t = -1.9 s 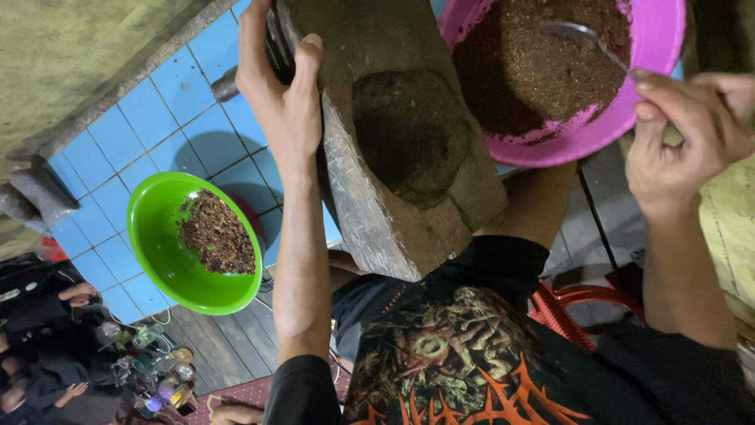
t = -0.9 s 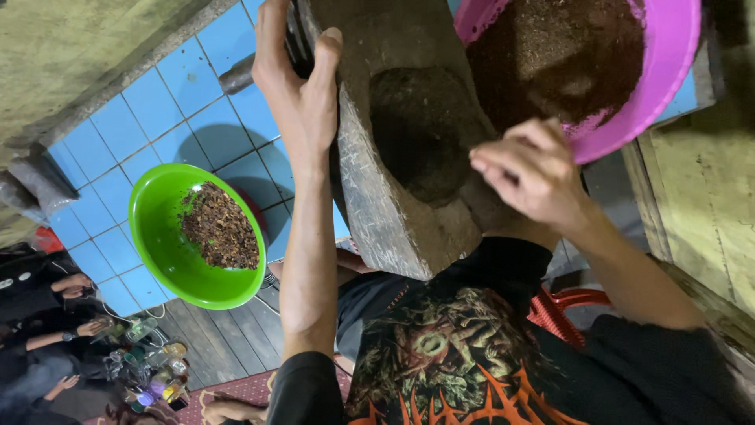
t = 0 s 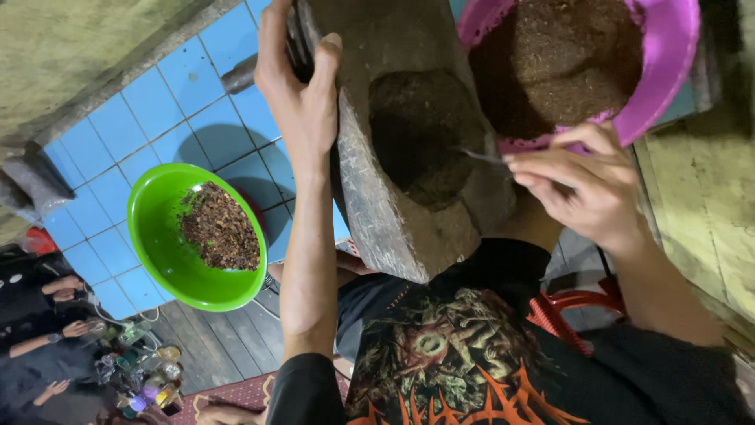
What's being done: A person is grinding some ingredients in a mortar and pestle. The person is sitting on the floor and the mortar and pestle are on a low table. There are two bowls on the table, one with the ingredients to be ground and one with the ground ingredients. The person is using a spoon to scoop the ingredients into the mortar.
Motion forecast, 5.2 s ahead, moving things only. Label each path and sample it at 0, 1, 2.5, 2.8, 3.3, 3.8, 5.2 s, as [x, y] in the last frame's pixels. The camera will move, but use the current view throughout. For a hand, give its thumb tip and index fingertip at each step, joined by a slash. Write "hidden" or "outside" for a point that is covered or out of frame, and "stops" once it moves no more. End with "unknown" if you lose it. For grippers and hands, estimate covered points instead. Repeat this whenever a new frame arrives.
metal spoon: [486, 158] [473, 155] [466, 92] [449, 95] [486, 71] [508, 105] [488, 134]
left hand: [326, 42]/[308, 5] [330, 42]/outside [330, 39]/[315, 1] [338, 35]/outside [347, 32]/outside [344, 35]/outside [318, 46]/outside
right hand: [518, 172]/[522, 162] [491, 163]/[495, 152] [495, 104]/[491, 87] [491, 92]/[473, 80] [528, 69]/[510, 62] [536, 116]/[540, 105] [514, 145]/[514, 133]

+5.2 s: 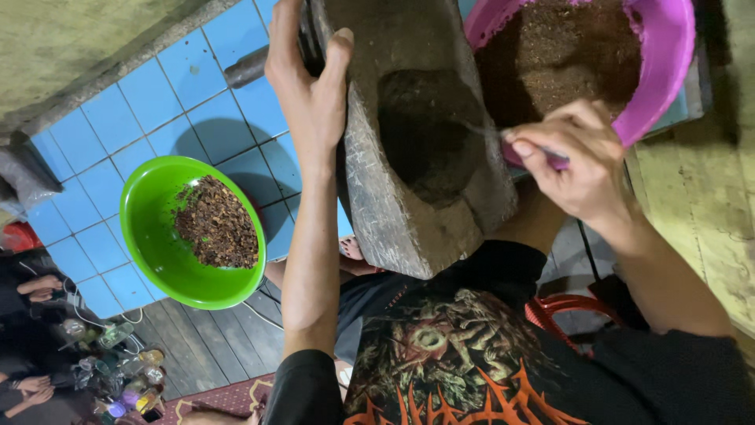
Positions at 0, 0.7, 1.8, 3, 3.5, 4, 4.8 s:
metal spoon: [495, 133] [491, 118] [535, 114] [463, 174] [459, 144] [463, 150] [440, 101]
wooden block mortar: [418, 120] [418, 121] [409, 123] [397, 130] stops
left hand: [339, 36]/outside [339, 39]/outside [325, 46]/[314, 12] [307, 54]/[289, 13] [312, 52]/[299, 17] [309, 51]/[296, 21] [313, 50]/[300, 15]
right hand: [522, 144]/[521, 133] [510, 110]/[510, 103] [572, 77]/[558, 92] [485, 180]/[486, 173] [480, 151]/[476, 140] [483, 149]/[483, 144] [473, 101]/[464, 89]

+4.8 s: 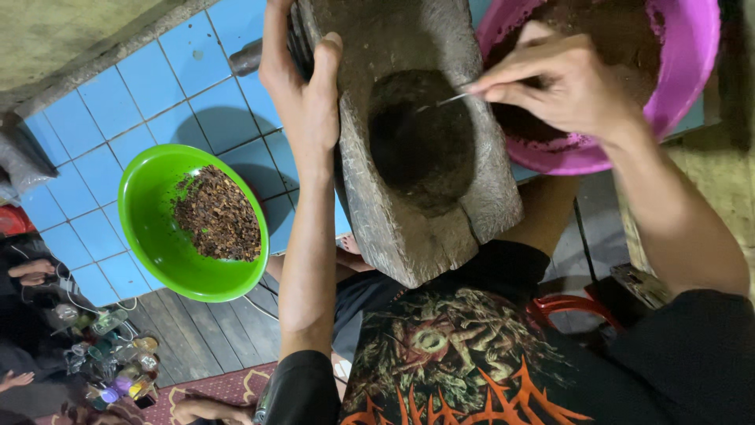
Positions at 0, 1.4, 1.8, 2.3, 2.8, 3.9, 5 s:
metal spoon: [453, 99] [478, 112] [494, 116] [587, 86] [669, 53] [461, 127] [468, 128]
wooden block mortar: [414, 125] [418, 123] [427, 120] [435, 120] [433, 120] [430, 121] [440, 119]
left hand: [328, 42]/[316, 4] [333, 38]/[323, 7] [344, 30]/outside [352, 29]/outside [344, 31]/outside [343, 37]/outside [354, 30]/outside
right hand: [487, 100]/[479, 88] [500, 105]/[487, 99] [505, 88]/[498, 93] [640, 36]/[624, 57] [712, 91]/[704, 75] [483, 138]/[478, 124] [491, 139]/[484, 128]

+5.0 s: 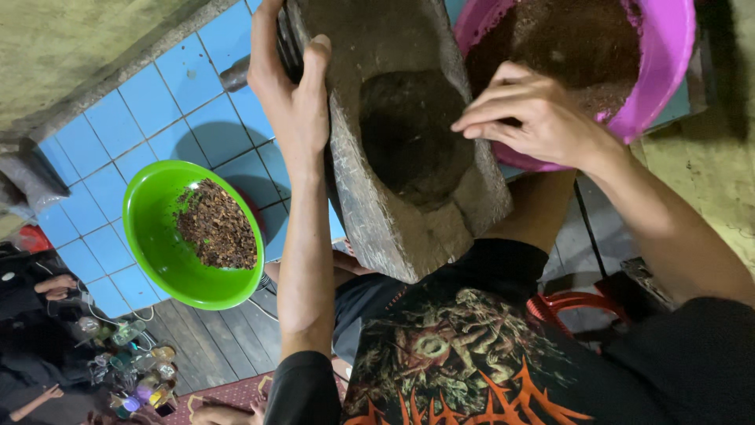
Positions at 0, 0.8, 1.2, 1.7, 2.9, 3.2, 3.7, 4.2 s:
metal spoon: [446, 130] [460, 96] [456, 97] [415, 116] [439, 179] [444, 173] [425, 121] [401, 108]
wooden block mortar: [407, 123] [409, 122] [411, 122] [408, 124] [405, 122] [403, 123] [399, 123] [381, 131]
left hand: [316, 44]/[302, 7] [320, 41]/[307, 5] [323, 40]/outside [320, 42]/[307, 7] [314, 42]/[300, 6] [313, 42]/[298, 9] [305, 47]/[293, 14] [287, 62]/[264, 14]
right hand: [470, 139]/[461, 129] [484, 110]/[473, 99] [476, 108]/[472, 93] [427, 129]/[422, 110] [450, 173]/[452, 177] [450, 168]/[462, 172] [449, 134]/[440, 117] [427, 114]/[416, 101]

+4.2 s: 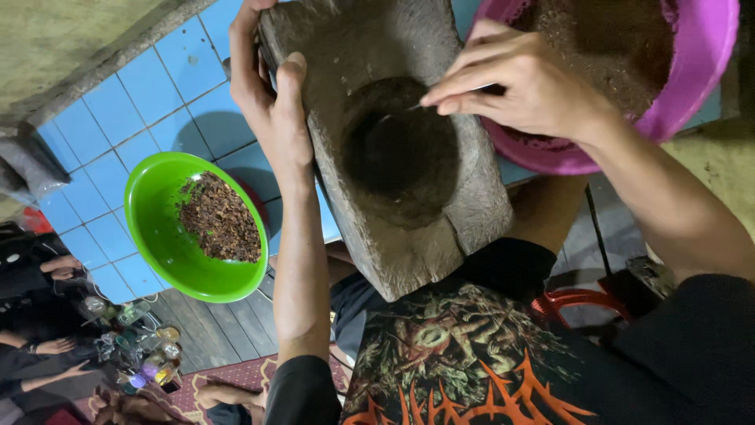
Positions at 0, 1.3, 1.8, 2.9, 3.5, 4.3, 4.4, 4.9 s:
metal spoon: [415, 107] [398, 135] [397, 152] [446, 123] [460, 110] [493, 163] [486, 176] [488, 134]
wooden block mortar: [395, 136] [396, 134] [398, 132] [421, 124] [431, 122] [439, 121] stops
left hand: [297, 60]/[272, 7] [299, 55]/[274, 6] [302, 58]/[278, 1] [326, 38]/[313, 17] [340, 31]/outside [356, 24]/outside [354, 24]/outside [359, 23]/outside
right hand: [442, 114]/[431, 101] [414, 149]/[401, 128] [418, 179]/[404, 163] [478, 129]/[459, 114] [485, 112]/[470, 100] [514, 164]/[510, 163] [502, 182]/[500, 174] [502, 137]/[501, 131]

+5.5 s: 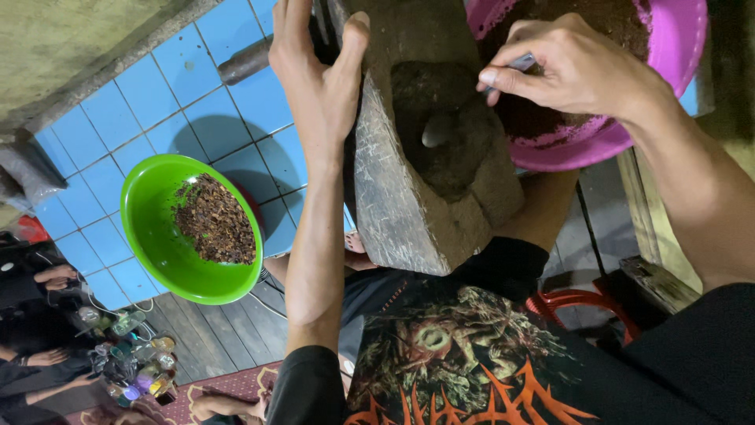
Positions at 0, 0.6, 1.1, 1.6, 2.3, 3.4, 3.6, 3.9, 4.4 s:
metal spoon: [480, 96] [491, 107] [522, 114] [507, 108] [488, 102] [500, 141] [488, 96] [487, 129] [505, 134]
right hand: [486, 83]/[486, 90] [499, 83]/[495, 94] [549, 80]/[538, 92] unknown

